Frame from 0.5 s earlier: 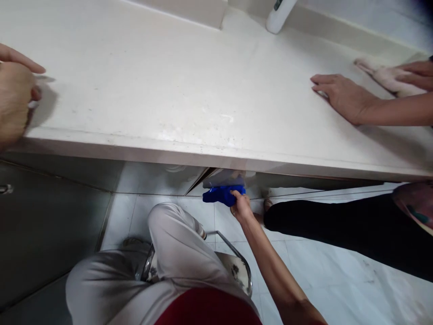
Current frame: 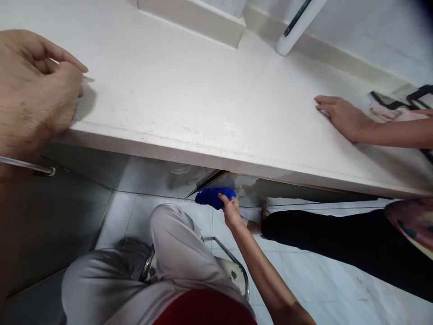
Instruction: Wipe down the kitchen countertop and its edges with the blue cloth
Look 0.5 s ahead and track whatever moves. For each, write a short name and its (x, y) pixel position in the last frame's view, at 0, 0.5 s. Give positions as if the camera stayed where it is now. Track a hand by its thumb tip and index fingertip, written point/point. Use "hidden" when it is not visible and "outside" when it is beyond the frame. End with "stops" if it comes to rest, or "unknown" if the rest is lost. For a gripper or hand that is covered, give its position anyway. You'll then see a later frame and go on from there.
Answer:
blue cloth: (215, 197) (250, 190)
right hand: (220, 193)/(226, 200) (264, 185)/(266, 193)

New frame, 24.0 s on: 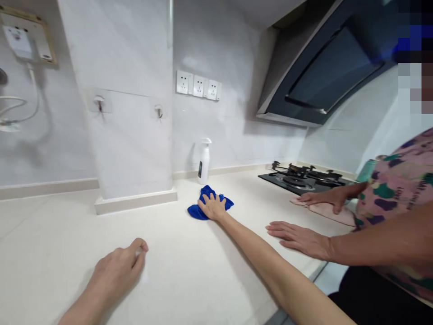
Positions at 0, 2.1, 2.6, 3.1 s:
blue cloth: (210, 203) (226, 229) (225, 226) (226, 240)
right hand: (199, 202)/(204, 197) (211, 250)/(209, 229) (215, 248)/(209, 230) (230, 229)/(220, 217)

